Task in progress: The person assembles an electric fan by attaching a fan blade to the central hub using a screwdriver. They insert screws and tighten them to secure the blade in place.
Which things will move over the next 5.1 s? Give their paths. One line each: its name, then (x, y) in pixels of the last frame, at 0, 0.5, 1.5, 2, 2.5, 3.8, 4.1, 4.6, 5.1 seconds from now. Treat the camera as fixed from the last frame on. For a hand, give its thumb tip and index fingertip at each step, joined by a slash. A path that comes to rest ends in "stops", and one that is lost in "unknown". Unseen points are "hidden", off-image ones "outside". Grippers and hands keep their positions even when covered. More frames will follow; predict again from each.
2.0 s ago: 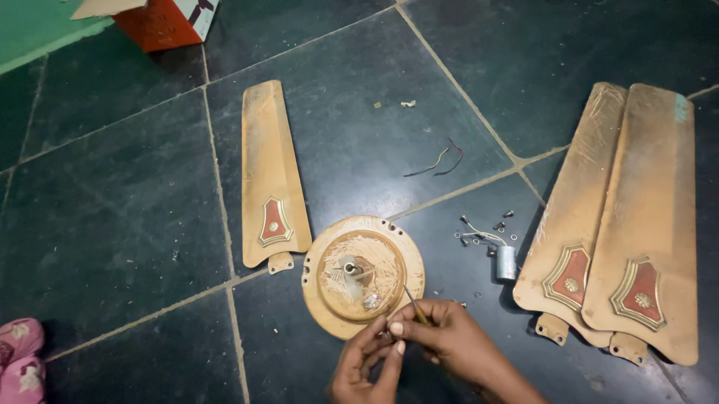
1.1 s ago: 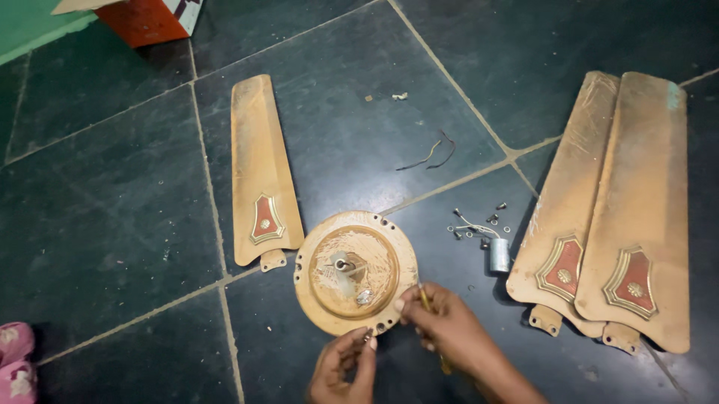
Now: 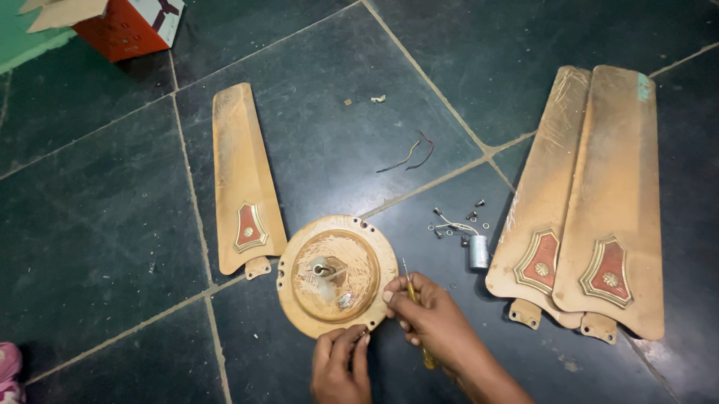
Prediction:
round tan fan motor hub: (338, 277) (337, 278) (338, 280) (329, 285) (329, 292) (336, 287) (337, 286) (336, 286) (324, 299)
yellow-handled screwdriver: (415, 303) (414, 305) (427, 286) (367, 331) (364, 342) (361, 336) (359, 338) (366, 337) (359, 342)
left hand: (364, 336)/(360, 327) (367, 336)/(355, 328) (376, 339)/(347, 327) (369, 341)/(348, 330) (369, 348)/(340, 334) (381, 336)/(350, 329) (381, 335)/(350, 327) (383, 341)/(346, 330) (371, 342)/(350, 331)
right hand: (389, 296)/(389, 296) (389, 299)/(387, 290) (421, 298)/(417, 268) (368, 339)/(369, 322) (356, 349)/(359, 312) (359, 345)/(346, 299) (360, 348)/(344, 309) (346, 354)/(375, 333) (345, 354)/(369, 335)

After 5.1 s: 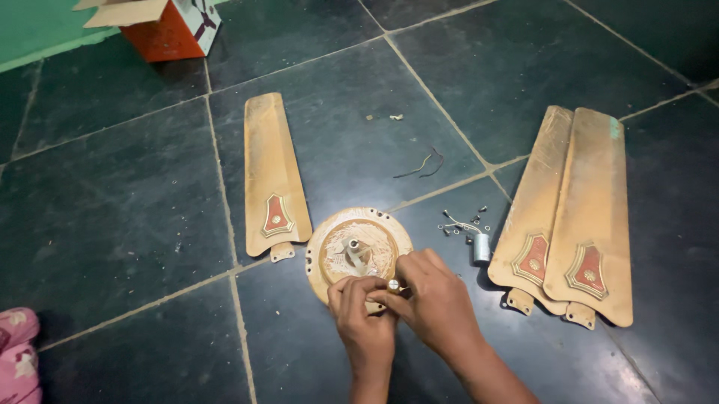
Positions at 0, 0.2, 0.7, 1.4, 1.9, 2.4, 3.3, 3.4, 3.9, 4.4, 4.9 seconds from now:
left hand: (395, 298)/(380, 285) (386, 301)/(376, 284) (399, 307)/(378, 283) (399, 306)/(378, 278) (387, 300)/(370, 275) (384, 302)/(364, 272) (391, 308)/(377, 288) (389, 306)/(378, 287) (387, 307)/(377, 286) (384, 305)/(373, 283) (391, 315)/(335, 290)
right hand: (380, 296)/(402, 280) (392, 296)/(388, 264) (383, 299)/(402, 280) (389, 294)/(402, 275) (390, 294)/(385, 270) (393, 298)/(374, 277) (382, 305)/(401, 282) (384, 304)/(397, 277) (388, 303)/(400, 278) (387, 303)/(398, 274) (397, 288)/(394, 269)

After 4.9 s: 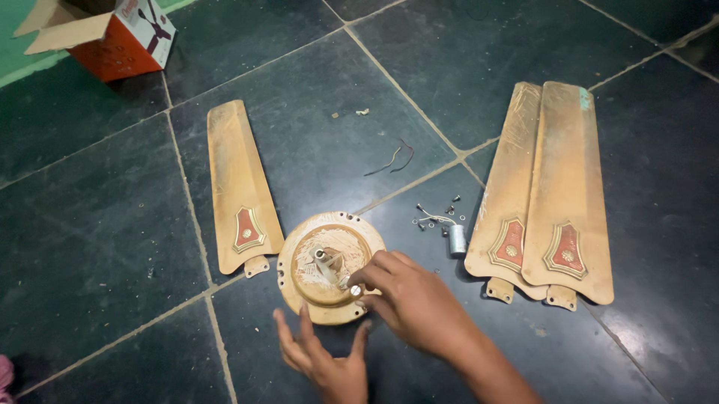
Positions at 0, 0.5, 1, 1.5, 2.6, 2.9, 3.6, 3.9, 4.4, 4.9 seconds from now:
yellow-handled screwdriver: (356, 292) (358, 294) (373, 280) (389, 307) (399, 308) (407, 270) (401, 278) (397, 294) (394, 299) (389, 301)
small metal screw: hidden hidden (363, 314) (368, 308) (375, 302) (367, 296) stops
left hand: (367, 325)/(303, 308) (374, 314)/(318, 297) (378, 312)/(320, 299) (376, 310)/(319, 300) (374, 306)/(325, 296) (372, 306)/(317, 299) (365, 315)/(302, 315) (367, 303)/(330, 287) stops
right hand: (364, 302)/(359, 282) (354, 307)/(359, 287) (359, 286)/(386, 278) (398, 315)/(389, 302) (396, 314)/(397, 305) (412, 263)/(399, 271) (407, 287)/(405, 272) (394, 302)/(388, 280) (389, 309)/(381, 290) (389, 309)/(381, 293)

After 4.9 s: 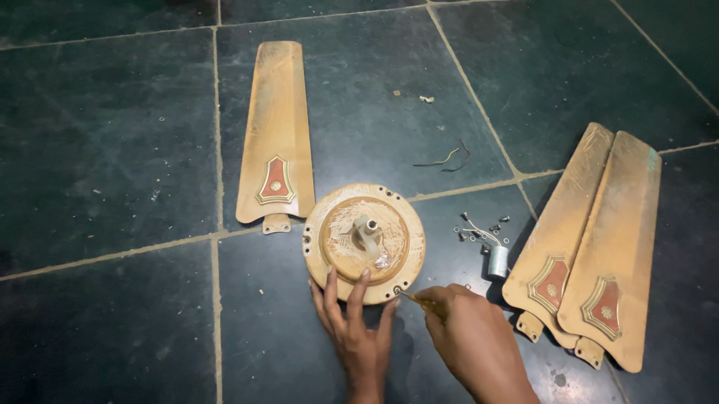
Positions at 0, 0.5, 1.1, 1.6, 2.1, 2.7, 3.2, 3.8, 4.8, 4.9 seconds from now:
yellow-handled screwdriver: (428, 304) (403, 305) (416, 310) (427, 289) (443, 292) (450, 284) (430, 298) (423, 303) (398, 301) (396, 299)
left hand: (397, 303)/(367, 274) (390, 302)/(364, 278) (389, 304)/(366, 278) (389, 304)/(365, 279) (394, 301)/(371, 274) (393, 300)/(372, 284) (401, 302)/(380, 285) (393, 301)/(387, 289) (345, 262)/(309, 252) (356, 256)/(319, 255)
right hand: (428, 313)/(420, 293) (407, 320)/(404, 301) (416, 314)/(413, 301) (431, 294)/(429, 286) (444, 298)/(437, 281) (450, 292)/(445, 274) (427, 305)/(422, 287) (420, 314)/(412, 291) (406, 321)/(400, 303) (407, 321)/(399, 302)

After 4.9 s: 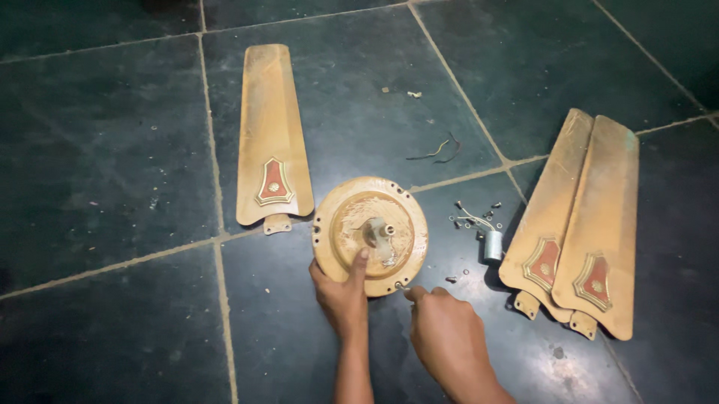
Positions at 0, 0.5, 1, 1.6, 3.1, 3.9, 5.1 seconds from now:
yellow-handled screwdriver: (407, 291) (411, 294) (421, 299) (424, 305) (436, 298) (433, 294) (431, 303)
left hand: (364, 253)/(327, 255) (367, 256)/(324, 257) (376, 263)/(327, 259) (374, 263)/(327, 260) (360, 260)/(324, 261) (363, 258)/(324, 258) (368, 257)/(324, 258)
right hand: (419, 311)/(410, 293) (419, 302)/(413, 294) (428, 306)/(421, 291) (427, 308)/(421, 294) (437, 301)/(428, 288) (434, 303)/(426, 286) (434, 305)/(425, 297)

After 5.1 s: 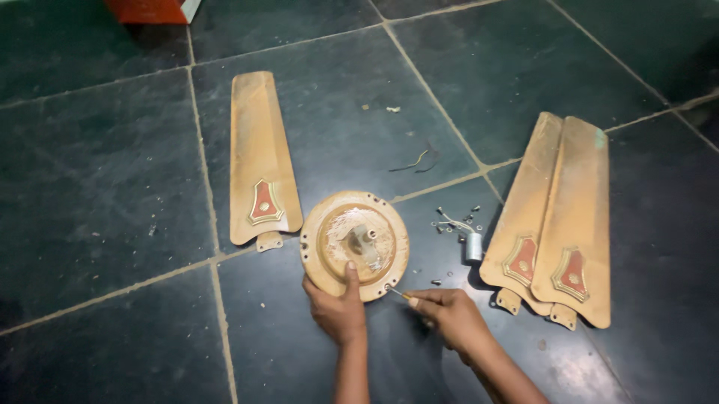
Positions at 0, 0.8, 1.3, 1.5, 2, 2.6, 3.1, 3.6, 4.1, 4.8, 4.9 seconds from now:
round tan fan motor hub: (355, 246) (336, 244) (333, 244) (336, 249) stops
yellow-handled screwdriver: (416, 303) (519, 249) (654, 234) (540, 245) (517, 244) (512, 247) (580, 256) (566, 250) (559, 247) stops
small metal screw: (436, 283) (436, 283) (436, 283) (436, 283) (435, 280) (437, 282) (433, 273) (433, 273) (443, 261) (455, 245) (451, 242)
left hand: (352, 263)/(312, 268) (327, 275)/(299, 270) (339, 268)/(311, 268) (411, 300)/(391, 287) (445, 280)/(440, 271) (443, 283)/(440, 274) (446, 285)/(432, 268) (432, 279)/(423, 269) (467, 244)/(466, 226) (463, 245)/(459, 235) (459, 241)/(457, 232)
right hand: (418, 304)/(410, 298) (532, 233)/(513, 224) (679, 233)/(658, 216) (554, 224)/(536, 218) (527, 231)/(509, 225) (521, 234)/(505, 225) (596, 233)/(586, 234) (578, 236)/(568, 230) (570, 234)/(555, 225) (563, 234)/(548, 224) (563, 233)/(549, 224)

